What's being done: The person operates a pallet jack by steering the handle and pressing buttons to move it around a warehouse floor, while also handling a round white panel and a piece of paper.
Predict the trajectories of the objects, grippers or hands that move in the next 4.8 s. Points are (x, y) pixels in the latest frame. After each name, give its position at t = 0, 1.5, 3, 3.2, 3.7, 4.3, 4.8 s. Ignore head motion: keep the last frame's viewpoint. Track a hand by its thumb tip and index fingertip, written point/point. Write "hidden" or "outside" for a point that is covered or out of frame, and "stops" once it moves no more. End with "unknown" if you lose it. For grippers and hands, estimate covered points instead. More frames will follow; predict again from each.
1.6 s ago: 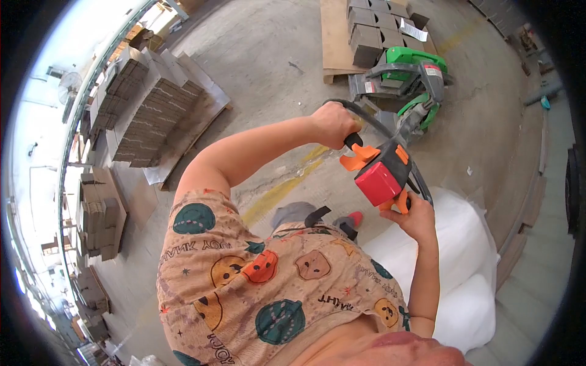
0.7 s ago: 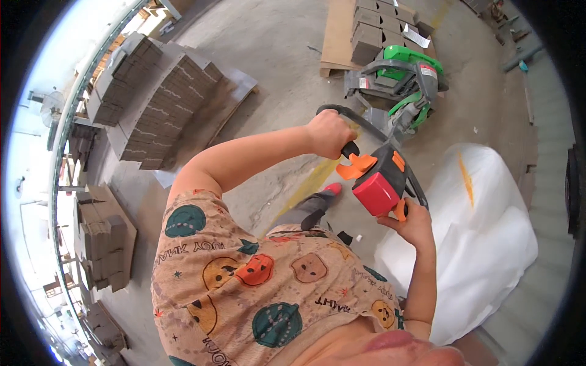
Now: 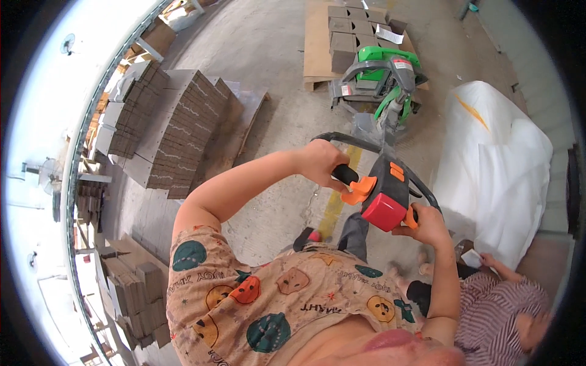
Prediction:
green electric pallet jack: (386, 91) (387, 109) (368, 157) (372, 162) (368, 158) (384, 164) (393, 162)
wooden pallet loaded with cardboard bundles: (355, 37) (371, 47) (364, 79) (369, 84) (367, 86) (382, 87) (378, 84)
left hand: (339, 188)/(333, 170) (338, 219)/(328, 201) (299, 256)/(287, 230) (299, 237)/(284, 212) (282, 198)/(267, 185) (298, 89)/(292, 101) (319, 91)/(307, 106)
right hand: (394, 233)/(411, 218) (391, 263)/(409, 246) (358, 303)/(369, 286) (358, 290)/(359, 284) (322, 266)/(333, 263) (276, 194)/(274, 203) (304, 195)/(300, 212)

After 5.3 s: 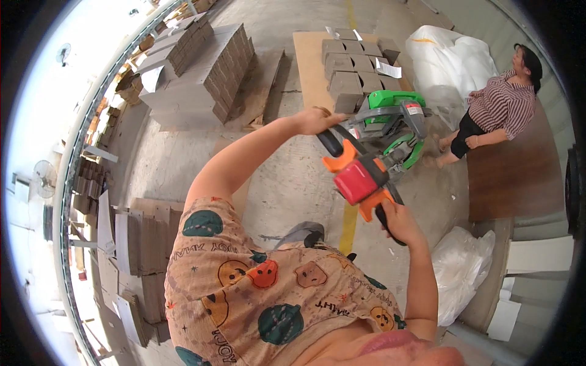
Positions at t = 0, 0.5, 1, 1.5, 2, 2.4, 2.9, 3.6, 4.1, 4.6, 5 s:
green electric pallet jack: (394, 128) (384, 128) (379, 114) (358, 106) (355, 126) (343, 120) (342, 112) (335, 111) (333, 113) (328, 116) (331, 111)
wooden pallet loaded with cardboard bundles: (353, 69) (321, 80) (325, 70) (287, 77) (282, 96) (272, 94) (270, 89) (261, 90) (265, 91) (250, 94) (261, 85)
left hand: (340, 118)/(329, 125) (382, 166)/(362, 168) (352, 130)/(332, 141) (382, 156)/(359, 162) (403, 221)/(377, 210) (397, 208)/(371, 199) (399, 188)/(372, 183) (399, 199)/(376, 191) (390, 191)/(367, 184) (395, 207)/(370, 200) (385, 198)/(362, 189)
right hand: (384, 199)/(379, 213) (439, 218)/(440, 219) (411, 187)/(414, 196) (437, 182)/(437, 180) (454, 211)/(456, 210) (451, 190)/(453, 190) (449, 172)/(449, 170) (449, 177)/(449, 177) (441, 169)/(440, 167) (446, 182)/(448, 182) (437, 181)/(439, 181)

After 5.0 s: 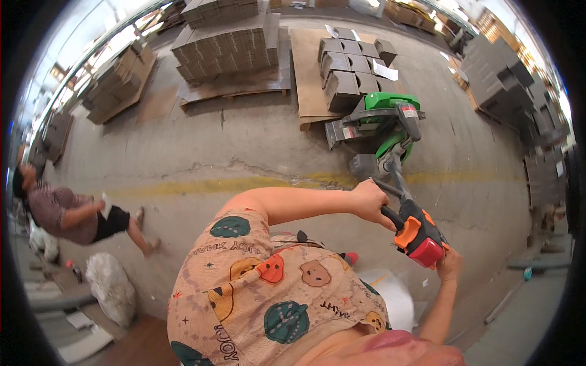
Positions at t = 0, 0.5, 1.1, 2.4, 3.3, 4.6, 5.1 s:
green electric pallet jack: (388, 130) (372, 109) (354, 110) (309, 114) (307, 108) (303, 114) (345, 98)
wooden pallet loaded with cardboard bundles: (346, 70) (343, 56) (337, 59) (297, 52) stops
left hand: (391, 230)/(375, 211) (375, 213)/(352, 199) (332, 221)/(309, 213) (341, 210)/(318, 208) (341, 219)/(316, 214) (346, 221)/(319, 210) (351, 202)/(335, 188)
right hand: (438, 245)/(440, 247) (427, 216)/(439, 217) (396, 223)/(414, 219) (383, 163)/(370, 156) (367, 160)/(357, 169) (371, 148)/(377, 160) (371, 130)/(375, 144)

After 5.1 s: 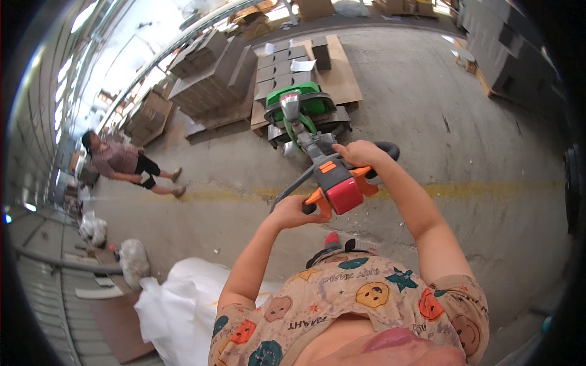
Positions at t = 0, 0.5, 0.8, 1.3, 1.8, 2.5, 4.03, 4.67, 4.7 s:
green electric pallet jack: (300, 124) (361, 114) (349, 110) (456, 189) (530, 280) outside (221, 346) outside outside
left hand: (323, 222)/(310, 211) (348, 216)/(329, 210) (344, 220)/(328, 212) (430, 283)/(419, 283) (516, 310)/(510, 313) outside outside outside outside
right hand: (335, 146)/(349, 157) (371, 136)/(372, 143) (428, 223)/(429, 221) (447, 332)/(441, 340) (492, 339)/(488, 344) outside outside outside outside

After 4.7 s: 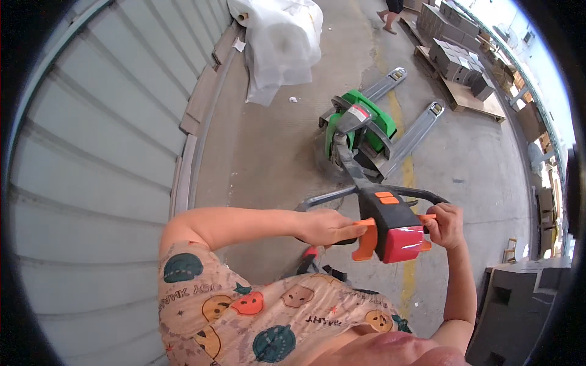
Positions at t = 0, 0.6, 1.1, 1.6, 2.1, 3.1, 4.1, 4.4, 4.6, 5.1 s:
green electric pallet jack: (359, 129) (328, 155) (430, 142) hidden hidden hidden hidden hidden hidden hidden
left hand: (364, 234)/(344, 240) (399, 243)/(395, 254) (429, 263)/(410, 250) (531, 327)/(527, 321) unknown
right hand: (423, 221)/(433, 219) (435, 205)/(442, 187) (464, 232)/(464, 210) unknown

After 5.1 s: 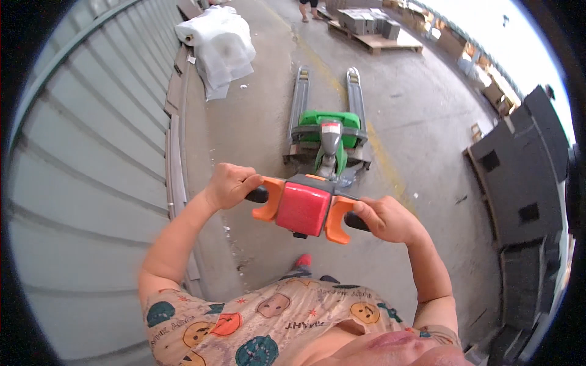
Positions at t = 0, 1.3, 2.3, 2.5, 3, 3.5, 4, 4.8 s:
green electric pallet jack: (330, 139) (428, 185) (405, 235) (372, 232) (382, 219) (354, 197) (428, 198) (325, 206)
left hand: (263, 179)/(250, 185) (379, 133)/(371, 139) (364, 176)/(351, 172) (346, 199)/(349, 187) (374, 260)/(350, 247) (324, 242)/(308, 232) (374, 206)/(362, 211) (286, 214)/(271, 215)
right hand: (354, 206)/(359, 215) (413, 200)/(394, 211) (395, 264)/(385, 266) (384, 266)/(379, 266) (399, 284)/(402, 281) (362, 275)/(371, 273) (408, 255)/(408, 253) (335, 261)/(341, 262)

